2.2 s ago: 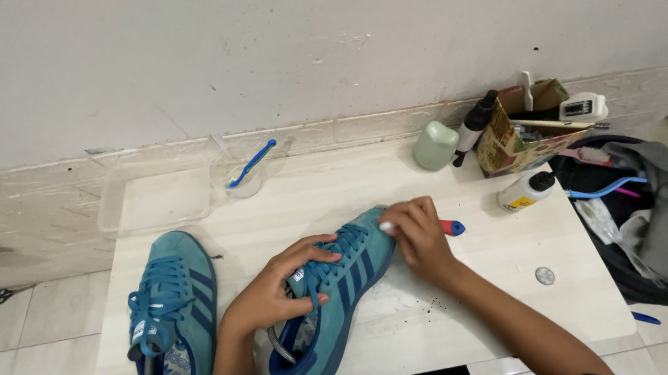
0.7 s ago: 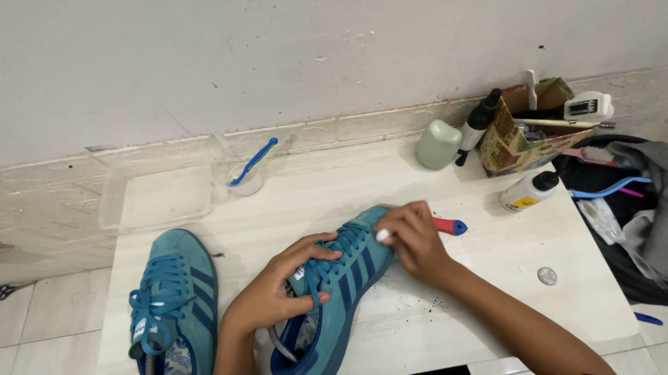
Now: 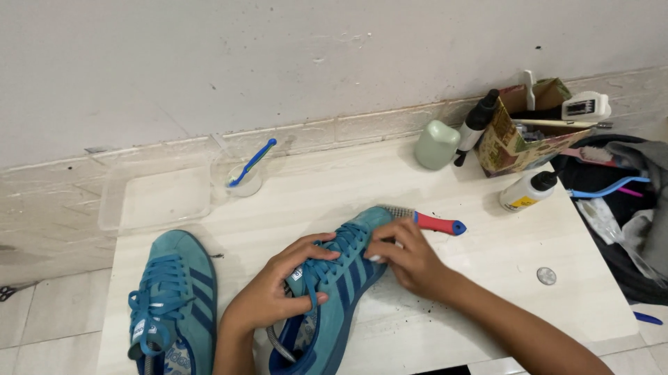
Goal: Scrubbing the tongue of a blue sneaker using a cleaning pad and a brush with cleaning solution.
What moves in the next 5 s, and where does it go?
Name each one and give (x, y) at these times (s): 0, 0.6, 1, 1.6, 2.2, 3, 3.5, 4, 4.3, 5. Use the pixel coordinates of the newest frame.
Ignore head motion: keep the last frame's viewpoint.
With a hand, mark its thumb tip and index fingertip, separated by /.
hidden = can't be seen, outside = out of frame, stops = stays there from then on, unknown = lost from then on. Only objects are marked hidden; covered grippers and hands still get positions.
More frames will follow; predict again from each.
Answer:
small white cleaning pad: (375, 257) (383, 235) (379, 244) (378, 249) (376, 269) (378, 270) (387, 223) (373, 243) (417, 187) (413, 190)
red and blue scrub brush: (423, 220) (423, 220) (423, 220) (423, 220) (423, 220) (423, 220) (423, 220) (423, 220) (423, 220) (432, 231)
right hand: (385, 240)/(369, 248) (391, 227)/(375, 233) (387, 234)/(372, 241) (386, 235)/(374, 244) (376, 256)/(368, 262) (379, 253)/(374, 259) (394, 217)/(379, 220) (378, 234)/(367, 233) (416, 192)/(409, 184) (401, 228)/(391, 204)

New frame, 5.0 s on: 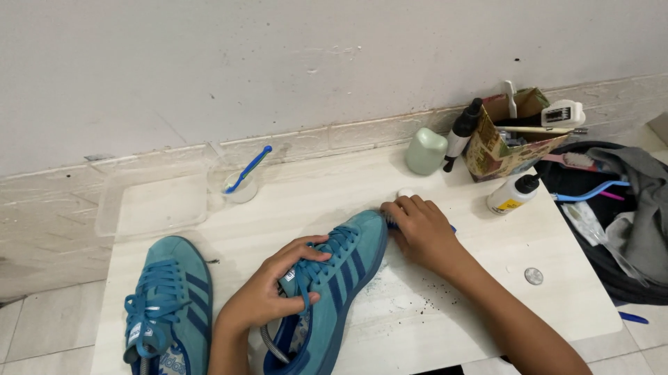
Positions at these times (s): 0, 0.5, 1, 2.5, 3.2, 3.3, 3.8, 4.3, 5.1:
red and blue scrub brush: (417, 223) (406, 201) (348, 250) (375, 266) (420, 205) (414, 207) (401, 225) (405, 250) (417, 244)
right hand: (395, 231)/(384, 209) (407, 205)/(399, 187) (365, 272)/(357, 255) (382, 256)/(393, 263) (422, 189)/(433, 215) (414, 192)/(425, 218) (399, 222)/(404, 239) (389, 262)/(362, 247) (393, 259)/(370, 248)

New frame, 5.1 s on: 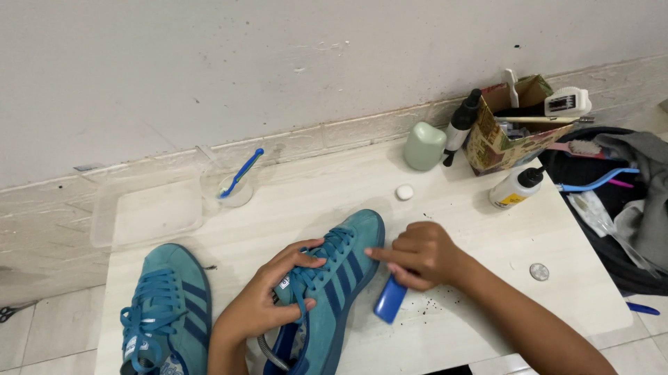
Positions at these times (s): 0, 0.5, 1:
red and blue scrub brush: (400, 282) (400, 293) (400, 260)
right hand: (391, 263)/(367, 253) (391, 272)/(368, 261) (391, 242)/(370, 225)

